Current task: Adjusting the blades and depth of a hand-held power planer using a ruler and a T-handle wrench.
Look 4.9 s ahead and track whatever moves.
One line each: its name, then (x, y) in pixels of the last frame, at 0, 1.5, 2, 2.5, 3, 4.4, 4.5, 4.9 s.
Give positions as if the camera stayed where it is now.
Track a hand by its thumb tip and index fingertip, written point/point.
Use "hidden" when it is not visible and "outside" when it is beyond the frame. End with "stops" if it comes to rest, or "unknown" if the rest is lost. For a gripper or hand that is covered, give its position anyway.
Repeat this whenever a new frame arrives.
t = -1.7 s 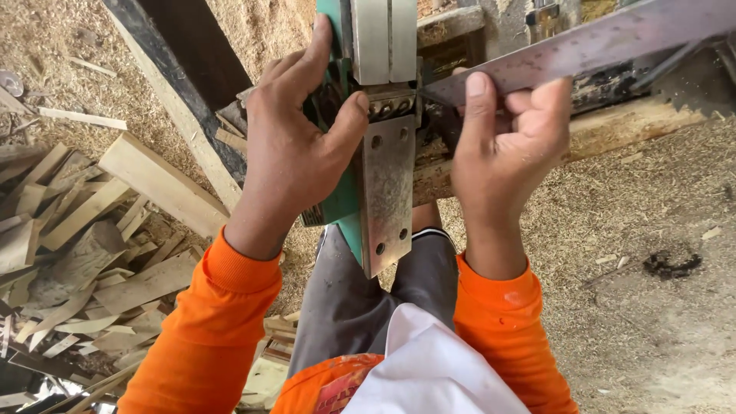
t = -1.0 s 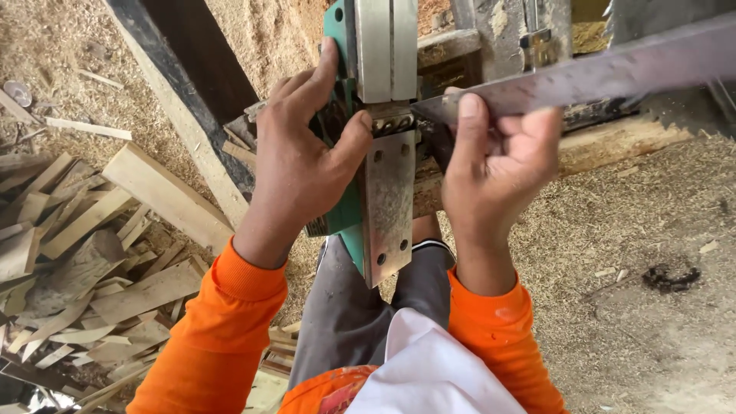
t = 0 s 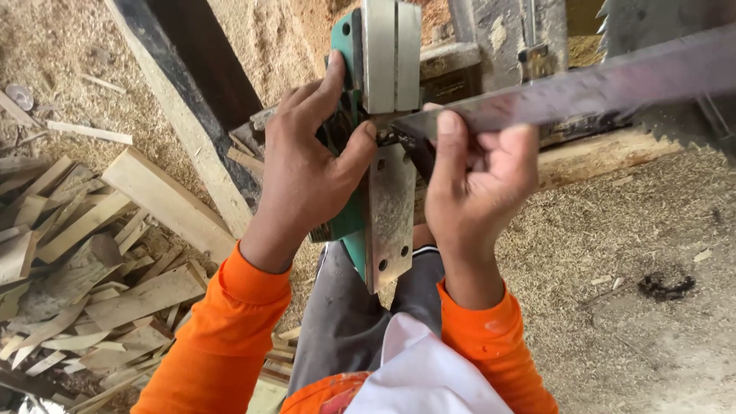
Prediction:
steel try square ruler with black handle: (546, 99) (559, 96) (466, 109) (421, 158) (421, 156) (527, 116) (522, 99) (542, 120)
left hand: (367, 132)/(336, 54) (366, 129)/(336, 55) (368, 129)/(333, 55) (358, 124)/(319, 56) (360, 126)/(321, 58) (359, 128)/(332, 56) stops
right hand: (449, 118)/(471, 133) (464, 119)/(484, 132) (437, 205)/(497, 130) (408, 257)/(447, 177) (405, 263)/(445, 180) (460, 124)/(481, 114) (449, 116)/(476, 107) (456, 118)/(478, 123)

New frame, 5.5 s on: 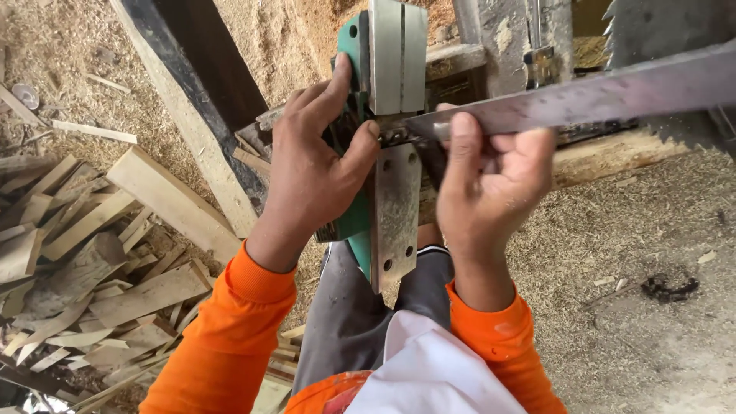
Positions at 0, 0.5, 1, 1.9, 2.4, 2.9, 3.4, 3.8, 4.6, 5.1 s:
steel try square ruler with black handle: (558, 103) (566, 96) (564, 112) (429, 143) (433, 160) (432, 167) (431, 172) (396, 154) (539, 162) (539, 107)
right hand: (463, 117)/(484, 114) (475, 111)/(490, 119) (462, 116)/(484, 120) (416, 254)/(451, 169) (417, 266)/(453, 185) (413, 280)/(452, 199) (415, 278)/(455, 196) (386, 285)/(422, 195) (450, 204)/(478, 182) (466, 111)/(500, 109)

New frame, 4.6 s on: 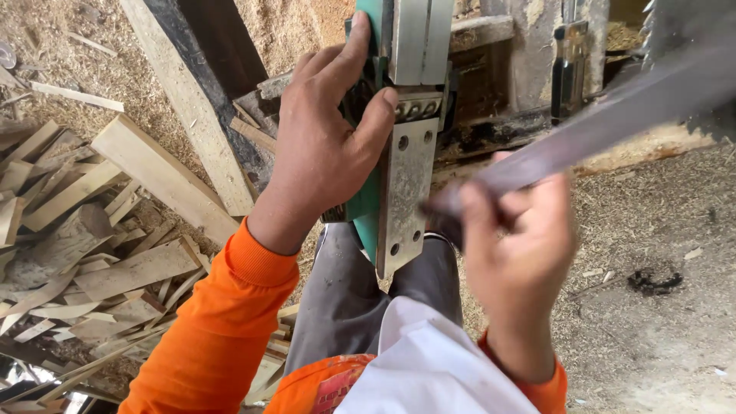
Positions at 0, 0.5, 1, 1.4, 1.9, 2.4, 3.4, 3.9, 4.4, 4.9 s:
steel try square ruler with black handle: (569, 147) (579, 85) (611, 87) (604, 87) (596, 83) (603, 81) (447, 121) (584, 140) (541, 119) (410, 130)
green power planer: (397, 120) (404, 118) (404, 118) (401, 118) (404, 113) (396, 116) (389, 121) (391, 122) (389, 127) (383, 128)
left hand: (385, 101)/(356, 20) (387, 101)/(364, 23) (386, 104)/(363, 22) (385, 100)/(365, 16) (388, 97)/(363, 14) (382, 102)/(355, 13) (381, 101)/(346, 23) (385, 100)/(349, 20) (377, 108)/(344, 28) (369, 99)/(349, 26)
right hand: (469, 188)/(500, 166) (497, 87)/(534, 86) (544, 83)/(575, 82) (525, 84)/(560, 75) (511, 87)/(539, 94) (502, 93)/(527, 103) (424, 236)/(471, 145) (516, 179)/(611, 113) (478, 186)/(567, 119) (389, 259)/(432, 160)

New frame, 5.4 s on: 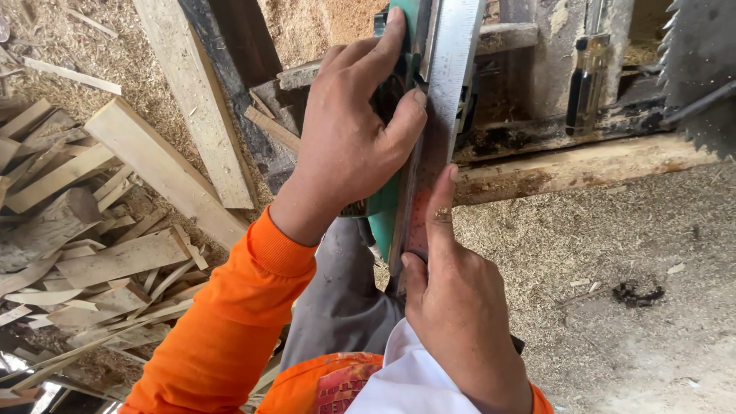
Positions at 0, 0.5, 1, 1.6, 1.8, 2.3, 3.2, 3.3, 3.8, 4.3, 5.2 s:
steel try square ruler with black handle: (438, 127) (438, 129) (438, 131) (477, 128) (473, 128) (577, 136) (632, 79) (637, 86) (635, 77) (648, 103) (479, 114)
green power planer: (414, 117) (416, 119) (418, 119) (431, 115) (430, 116) (434, 113) (444, 109) (441, 109) (441, 107) (437, 112) (425, 111)
left hand: (411, 95)/(393, 12) (412, 86)/(395, 10) (413, 98)/(400, 8) (423, 85)/(401, 9) (421, 85)/(397, 13) (425, 91)/(404, 10) (434, 85)/(419, 5) (433, 86)/(418, 4) (428, 86)/(411, 6) (428, 90)/(410, 4) (423, 79)/(393, 6)
right hand: (407, 261)/(460, 165) (405, 268)/(456, 174) (405, 271)/(458, 179) (441, 250)/(495, 168) (440, 252)/(492, 169) (481, 210)/(529, 171) (565, 81)/(590, 88) (559, 81)/(586, 85) (561, 82)/(586, 86) (562, 106)/(594, 104) (444, 234)/(498, 148)

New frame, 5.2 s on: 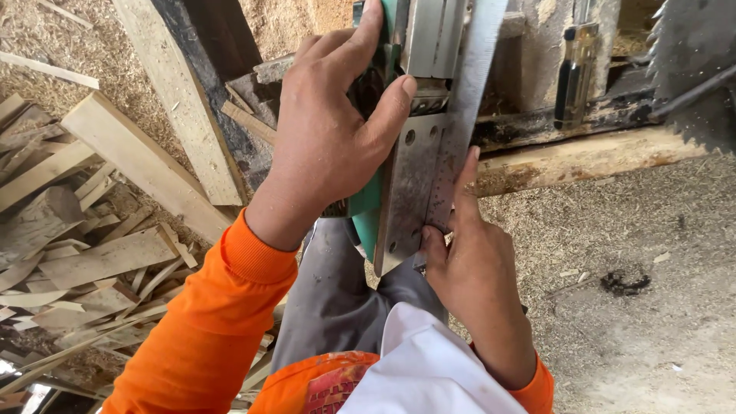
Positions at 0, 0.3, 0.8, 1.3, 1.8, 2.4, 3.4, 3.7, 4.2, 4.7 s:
steel try square ruler with black handle: (462, 115) (459, 117) (456, 125) (458, 127) (458, 128) (612, 128) (611, 89) (460, 88) (425, 115) (419, 126)
green power planer: (405, 115) (403, 115) (402, 117) (406, 117) (407, 117) (417, 117) (412, 115) (403, 115) (392, 118) (387, 123)
left hand: (402, 82)/(367, 7) (400, 80)/(367, 7) (397, 91)/(366, 8) (397, 87)/(373, 3) (394, 97)/(373, 10) (406, 85)/(383, 9) (407, 87)/(377, 1) (396, 83)/(375, 3) (383, 80)/(365, 6) (380, 81)/(362, 7)
right hand: (430, 237)/(482, 150) (430, 240)/(485, 152) (421, 242)/(476, 154) (423, 248)/(478, 166) (424, 249)/(477, 167) (528, 127)/(567, 116) (519, 85)/(588, 64) (430, 204)/(510, 103) (393, 251)/(448, 155) (387, 268)/(439, 171)

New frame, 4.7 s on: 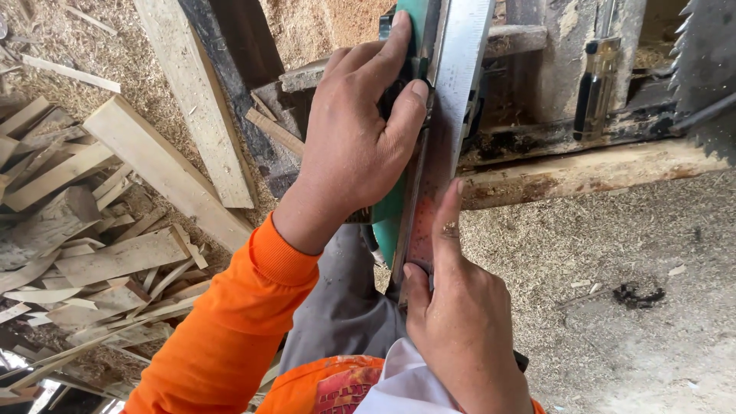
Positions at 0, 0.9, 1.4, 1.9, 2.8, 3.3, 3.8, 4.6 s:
steel try square ruler with black handle: (446, 132) (622, 140) (622, 99) (628, 109) (451, 121) (449, 128) (534, 126) (629, 96)
green power planer: (416, 129) (439, 123) (440, 118) (438, 121) (425, 123) (423, 124) (436, 123) (446, 117)
left hand: (413, 88)/(398, 16) (430, 100)/(412, 13) (433, 96)/(417, 10) (430, 98)/(412, 11) (417, 89)/(402, 14) (420, 96)/(401, 13) (429, 105)/(406, 15) (435, 100)/(415, 12)
right hand: (408, 271)/(464, 177) (536, 135)/(600, 117) (547, 97)/(622, 94) (543, 99)/(593, 99) (416, 249)/(471, 153) (411, 262)/(467, 167) (451, 230)/(516, 168) (555, 94)/(645, 84)

